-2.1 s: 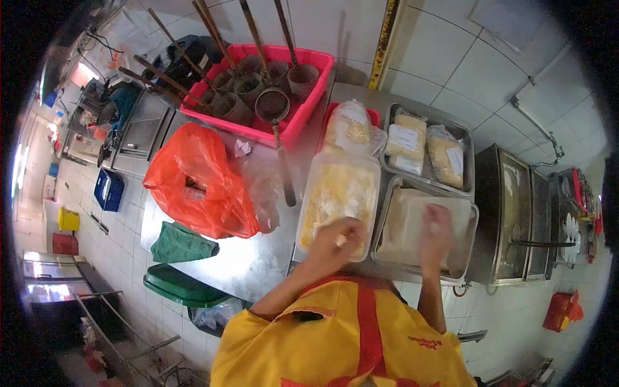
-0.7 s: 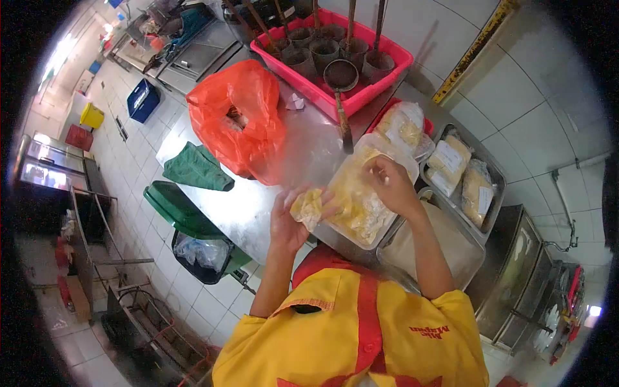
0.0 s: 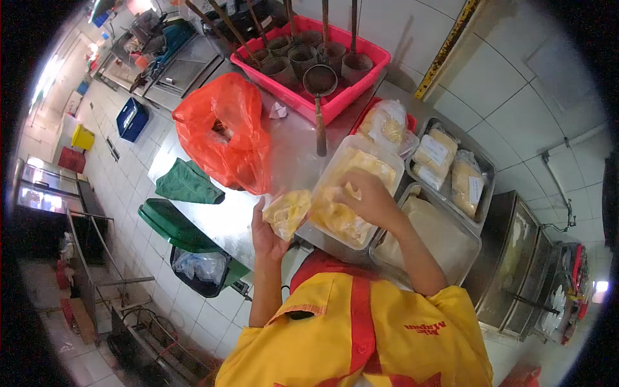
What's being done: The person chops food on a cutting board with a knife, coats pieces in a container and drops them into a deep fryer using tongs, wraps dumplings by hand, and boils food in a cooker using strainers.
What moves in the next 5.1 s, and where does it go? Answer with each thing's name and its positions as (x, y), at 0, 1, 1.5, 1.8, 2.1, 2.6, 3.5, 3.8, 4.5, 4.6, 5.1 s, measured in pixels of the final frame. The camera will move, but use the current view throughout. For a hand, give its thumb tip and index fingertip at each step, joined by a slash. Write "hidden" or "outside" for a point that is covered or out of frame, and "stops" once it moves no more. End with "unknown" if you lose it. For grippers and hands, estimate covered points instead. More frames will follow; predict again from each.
handful of yellow dumplings: (287, 213) (285, 205) (286, 207) (285, 208) (298, 208) (328, 202) (322, 200) (335, 182) (422, 202) (433, 215) (472, 234)
long wooden-handled strainer: hidden hidden hidden hidden hidden (277, 65) (277, 65) (277, 65) (339, 54) (366, 39) (534, 330)
left hand: (261, 199)/(288, 188) (260, 191)/(282, 179) (258, 194)/(281, 182) (261, 195)/(281, 184) (273, 193)/(295, 184) (303, 182)/(333, 178) (303, 179)/(332, 175) (309, 171)/(341, 172) (341, 33)/(325, 40) outside/(333, 19) unknown
right hand: (339, 201)/(343, 190) (359, 226)/(358, 218) (353, 230)/(353, 230) (369, 210)/(363, 205) (389, 175)/(386, 173) (372, 171)/(370, 166) (382, 177)/(380, 163) (345, 202)/(344, 168) (443, 206)/(437, 194) (458, 224)/(452, 211) (484, 278)/(495, 268)

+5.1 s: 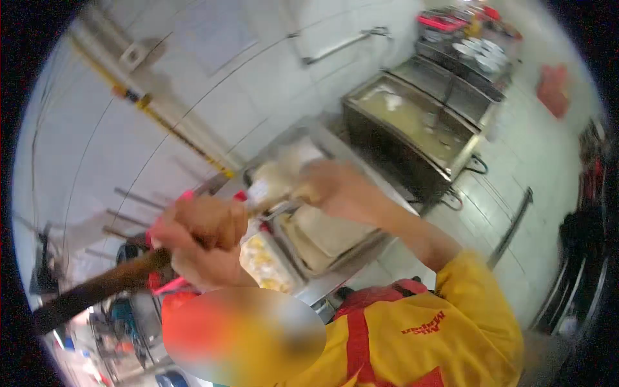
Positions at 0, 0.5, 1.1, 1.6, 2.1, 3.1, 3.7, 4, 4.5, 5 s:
handful of yellow dumplings: (304, 191) (497, 155) (453, 115) (459, 102) (459, 102) hidden hidden hidden hidden hidden
long wooden-handled strainer: (250, 208) (498, 134) (453, 101) (451, 92) stops
pair of long-handled noodle strainers: (440, 111) (440, 111) (440, 111) (440, 111) (440, 111) (440, 111) (440, 111) (440, 111) (456, 116) (458, 110)
long metal tongs: hidden (503, 103) (503, 103) (502, 98) (498, 76) (463, 128) (475, 116) (475, 120) (479, 115) (480, 110)
left hand: (142, 234)/(203, 249) (462, 60)/(460, 99) (438, 76)/(441, 91) (431, 75)/(399, 74) (456, 61)/(455, 74) (493, 85)/(484, 104) (469, 60)/(455, 57) (466, 57)/(451, 49) (457, 73)/(457, 85) (464, 73)/(466, 85)
right hand: (320, 198)/(313, 185) (503, 191)/(501, 182) (522, 166)/(521, 168) (509, 109)/(507, 99) (519, 86)/(516, 84) (466, 121)/(464, 119) (487, 112)/(485, 113) (482, 115)/(482, 115) (488, 116)/(486, 116) (492, 113)/(488, 112)

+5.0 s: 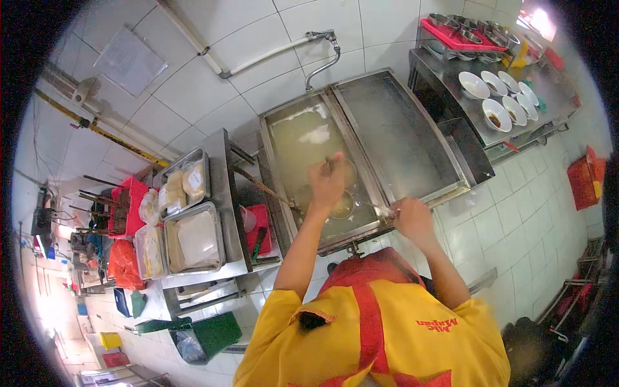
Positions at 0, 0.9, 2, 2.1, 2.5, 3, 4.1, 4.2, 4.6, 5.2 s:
pair of long-handled noodle strainers: (340, 192) (329, 198) (331, 197) (330, 197) (332, 195) (329, 187) (326, 189) (334, 190) (338, 205) (332, 202)
long metal tongs: (373, 206) (372, 200) (362, 189) (364, 183) (368, 184) (385, 201) (476, 174) stops
left hand: (341, 152)/(339, 172) (316, 158)/(317, 172) (323, 171)/(322, 177) (323, 170)/(321, 177) (327, 169)/(326, 168) (305, 148)/(304, 158) (336, 203)/(323, 196) (347, 226)/(334, 218) (353, 241)/(342, 239) (341, 231)/(330, 229)
right hand: (397, 217)/(393, 212) (399, 201)/(399, 198) (380, 185)/(384, 183) (379, 184)/(383, 182) (383, 185)/(385, 182) (410, 208)/(410, 205) (368, 197)/(357, 216) (352, 194)/(329, 226) (311, 228)/(309, 235) (302, 227)/(304, 231)

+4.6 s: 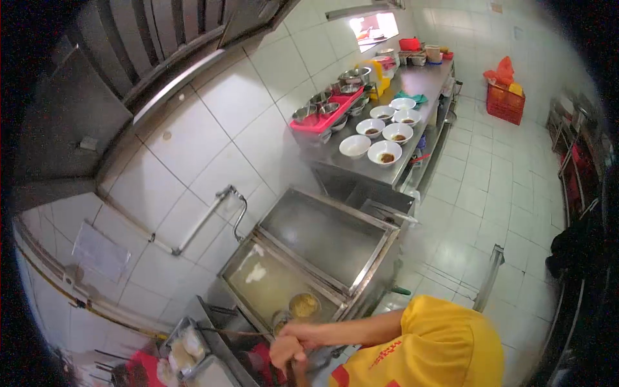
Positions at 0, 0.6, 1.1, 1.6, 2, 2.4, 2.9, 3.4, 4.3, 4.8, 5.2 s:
pair of long-handled noodle strainers: (294, 315) (286, 318) (284, 319) (281, 317) (281, 317) (279, 313) (261, 322) (251, 327) (243, 317) (269, 293) (266, 295)
long metal tongs: (399, 213) (399, 213) (399, 213) (399, 213) (399, 213) (399, 213) (399, 213) (399, 213) (399, 213) (399, 213) (383, 203)
left hand: (296, 334)/(291, 337) (283, 332)/(278, 334) (276, 331)/(271, 334) (276, 332)/(271, 334) (288, 338)/(283, 340) (289, 335)/(283, 338) (298, 346)/(290, 347) (305, 366)/(289, 362) (237, 341)/(244, 340) (237, 310)/(251, 315) (219, 305)/(237, 311)
right hand: (277, 340)/(278, 345) (266, 342)/(270, 344) (268, 351)/(268, 354) (262, 337)/(263, 342) (263, 342)/(268, 349) (263, 336)/(266, 341) (265, 345)/(270, 350) (255, 338)/(262, 341) (299, 294)/(299, 305) (411, 223)/(408, 208) (402, 217)/(398, 205)

